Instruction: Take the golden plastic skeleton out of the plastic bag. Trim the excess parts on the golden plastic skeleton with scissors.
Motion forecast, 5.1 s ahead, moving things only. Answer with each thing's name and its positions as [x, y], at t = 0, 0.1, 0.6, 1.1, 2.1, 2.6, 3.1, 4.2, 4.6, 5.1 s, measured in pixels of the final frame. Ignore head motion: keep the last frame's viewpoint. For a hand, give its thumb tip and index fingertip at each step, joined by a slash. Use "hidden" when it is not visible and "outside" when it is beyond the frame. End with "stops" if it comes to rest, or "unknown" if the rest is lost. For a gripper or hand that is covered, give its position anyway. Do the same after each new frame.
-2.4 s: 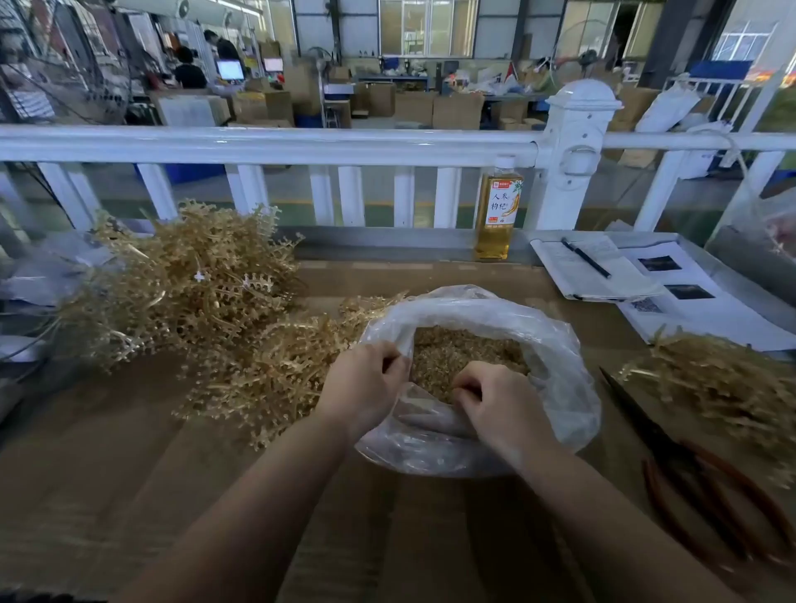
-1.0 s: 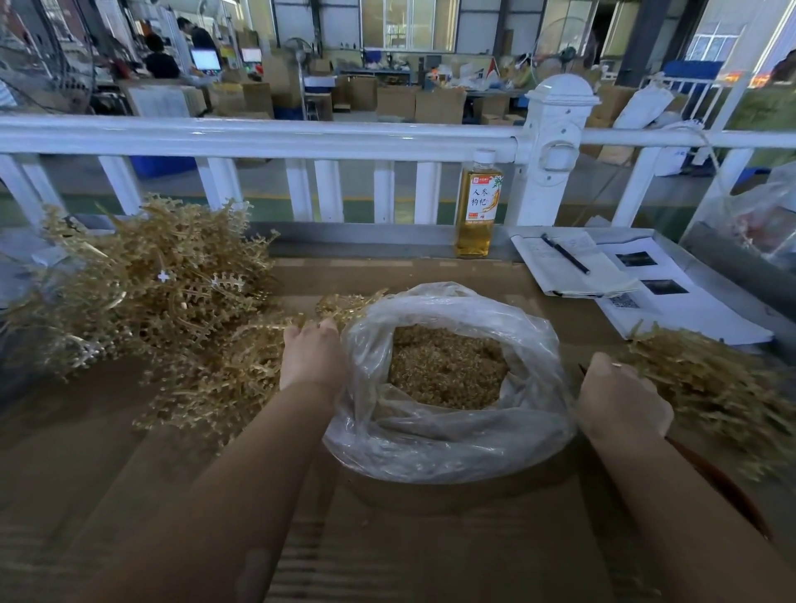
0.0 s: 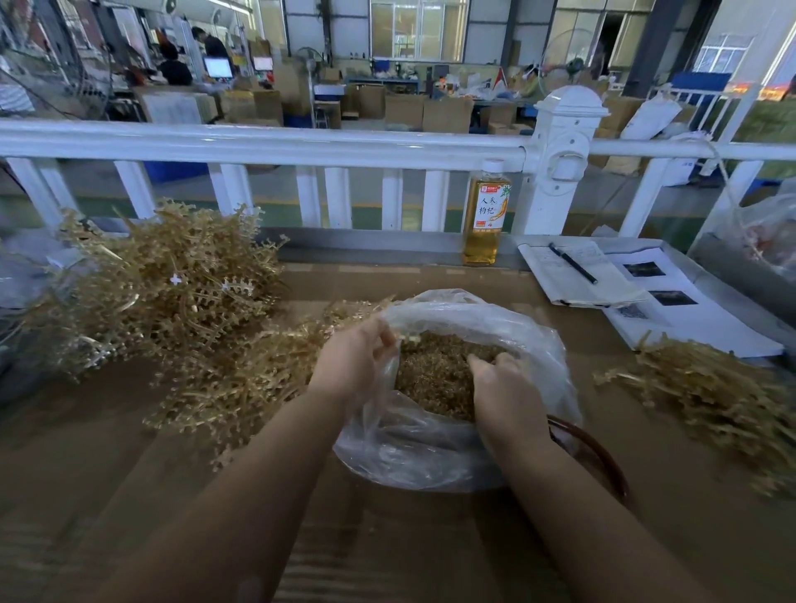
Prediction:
red-handled scissors: [553, 425] [556, 426] [526, 429] [513, 382] [521, 296] [525, 284] [498, 299] [492, 328] [503, 319] [493, 313]
golden plastic skeleton sprig: hidden hidden hidden [322, 253] [459, 336] [458, 327] [444, 331] [431, 320] [424, 327] [419, 321]
left hand: [391, 341]/[393, 341] [398, 348]/[398, 342] [363, 324]/[363, 312] [323, 253]/[334, 254] [374, 375]/[392, 332] [460, 311]/[458, 327] [469, 356]/[454, 347] [446, 336]/[447, 338] [434, 344]/[432, 336] [440, 347]/[409, 329]
right hand: [486, 373]/[470, 349] [481, 373]/[467, 354] [528, 436]/[524, 401] [487, 379]/[488, 373] [476, 317]/[502, 285] [480, 317]/[498, 275] [466, 328]/[482, 289] [461, 350]/[474, 317] [477, 337]/[489, 307] [454, 335]/[478, 303]

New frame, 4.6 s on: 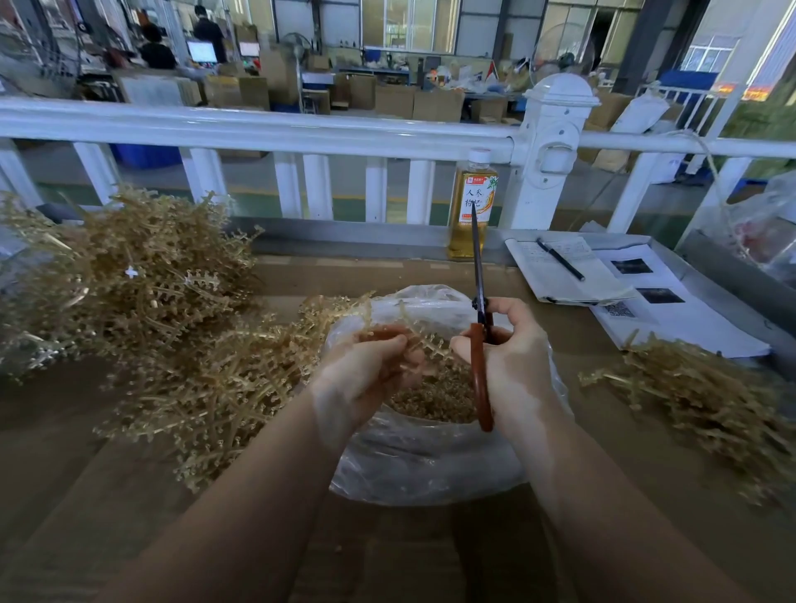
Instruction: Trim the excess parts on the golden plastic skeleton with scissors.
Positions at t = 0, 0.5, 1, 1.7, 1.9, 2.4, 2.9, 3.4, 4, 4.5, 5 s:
red-handled scissors: [481, 321] [472, 314] [449, 345] [439, 368] [437, 367] [436, 368] [434, 366] [437, 368] [439, 369] [439, 364] [442, 372]
golden plastic skeleton sprig: [400, 326] [395, 319] [356, 310] [338, 304] [335, 304] [340, 304] [341, 305] [341, 308] [358, 317] [368, 325] [385, 343]
left hand: [411, 344]/[410, 336] [418, 347]/[384, 328] [386, 325]/[343, 302] [370, 320]/[329, 304] [365, 319]/[326, 304] [374, 321]/[329, 307] [375, 324]/[332, 308] [375, 325]/[336, 313] [390, 332]/[349, 320] [402, 339]/[363, 329] [391, 326]/[395, 323]
right hand: [456, 337]/[470, 305] [432, 335]/[458, 301] [404, 344]/[427, 333] [396, 376]/[425, 358] [394, 380]/[421, 357] [393, 371]/[424, 361] [392, 373]/[423, 358] [395, 375]/[426, 365] [397, 371]/[432, 365] [402, 362]/[434, 361] [405, 369]/[436, 366]

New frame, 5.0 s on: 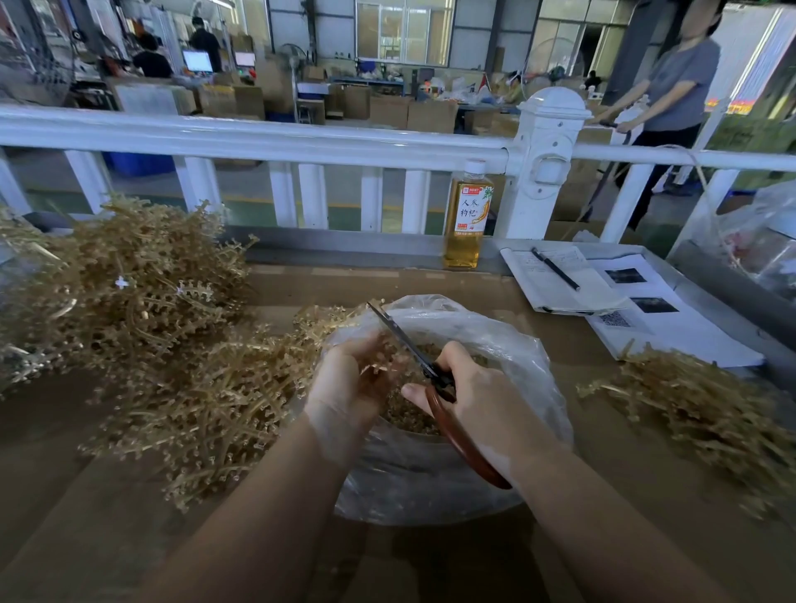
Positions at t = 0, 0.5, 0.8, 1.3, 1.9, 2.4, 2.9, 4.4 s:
red-handled scissors: [440, 385] [436, 385] [436, 383] [436, 385] [436, 387] [434, 384] [438, 383] [469, 336]
golden plastic skeleton sprig: [382, 356] [387, 363] [387, 361] [391, 366] [397, 370] [399, 374] [401, 373] [413, 337]
left hand: [389, 338]/[393, 335] [402, 350]/[411, 348] [394, 336]/[405, 339] [396, 345]/[410, 348] [400, 347]/[409, 351] [406, 353]/[414, 355] [409, 356]/[414, 357] [390, 339]/[370, 305]
right hand: [403, 382]/[435, 378] [399, 381]/[429, 372] [398, 380]/[430, 373] [420, 378]/[432, 373] [426, 377]/[431, 373] [414, 376]/[430, 370] [431, 372]/[433, 364] [448, 345]/[456, 319]

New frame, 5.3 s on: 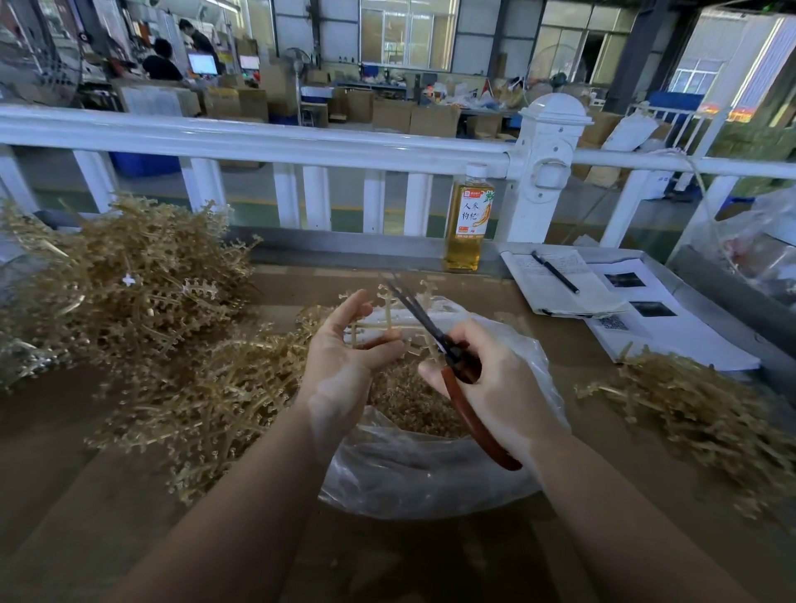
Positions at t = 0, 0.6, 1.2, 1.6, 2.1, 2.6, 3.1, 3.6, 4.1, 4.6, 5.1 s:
red-handled scissors: [458, 363] [461, 382] [451, 382] [452, 383] [448, 390] [448, 393] [444, 395] [444, 396] [447, 389] [442, 391] [438, 394]
golden plastic skeleton sprig: [391, 318] [380, 322] [372, 326] [375, 328] [369, 340] [371, 347] [370, 348] [371, 349] [394, 354] [394, 357] [389, 350]
left hand: [403, 349]/[373, 287] [395, 346]/[374, 303] [390, 341]/[373, 312] [393, 343]/[376, 315] [395, 352]/[380, 323] [399, 357]/[379, 327] [398, 362]/[381, 329] [398, 362]/[377, 327] [395, 348]/[393, 349] [394, 345]/[404, 346] [389, 346]/[401, 349]
right hand: [416, 363]/[439, 358] [422, 390]/[445, 377] [418, 392]/[445, 375] [420, 392]/[449, 377] [422, 394]/[444, 380] [426, 393]/[441, 377] [421, 394]/[434, 370] [425, 392]/[434, 376] [415, 387]/[440, 383] [412, 388]/[437, 384] [406, 391]/[436, 384]

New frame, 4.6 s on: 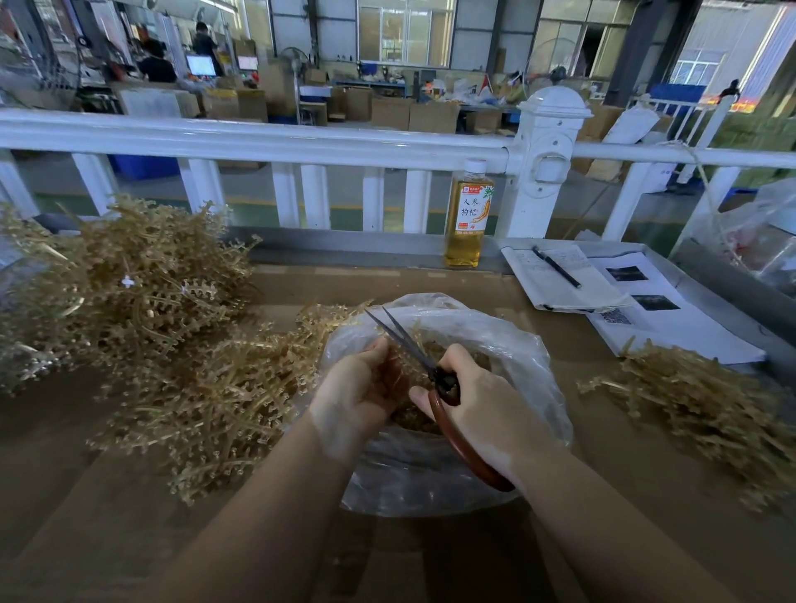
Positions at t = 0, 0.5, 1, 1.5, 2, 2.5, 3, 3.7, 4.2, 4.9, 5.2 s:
left hand: [394, 342]/[405, 343] [389, 343]/[401, 346] [395, 340]/[407, 347] [396, 342]/[405, 349] [399, 345]/[402, 346] [391, 334]/[397, 343] [397, 343]/[413, 360] [395, 346]/[416, 359] [389, 346]/[407, 364] [399, 345]/[414, 356] [402, 344]/[419, 355]
right hand: [412, 385]/[438, 381] [406, 388]/[436, 381] [407, 385]/[436, 376] [413, 389]/[440, 381] [414, 387]/[442, 383] [413, 390]/[439, 384] [405, 385]/[430, 378] [399, 390]/[429, 377] [400, 397]/[432, 380] [400, 388]/[429, 381] [401, 386]/[430, 379]

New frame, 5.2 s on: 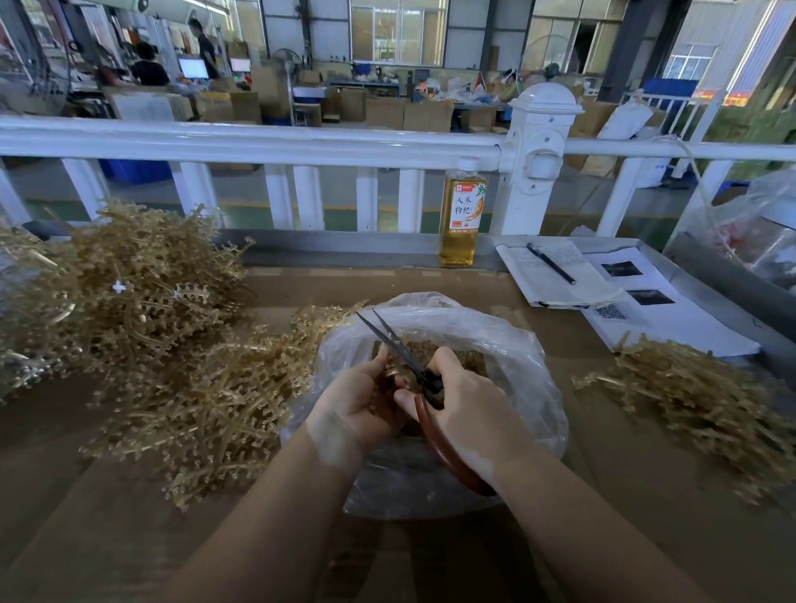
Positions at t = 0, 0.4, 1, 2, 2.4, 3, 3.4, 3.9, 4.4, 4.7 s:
golden plastic skeleton sprig: [392, 368] [394, 369] [395, 367] [375, 338] [371, 335] [371, 337] [372, 340] [370, 346] stops
left hand: [396, 343]/[413, 355] [397, 343]/[416, 356] [394, 341]/[419, 357] [391, 358]/[380, 318] [386, 347]/[371, 311] [388, 353]/[374, 317] [389, 356]/[377, 319] [385, 350]/[371, 327] [387, 358]/[370, 328] [385, 354]/[363, 328]

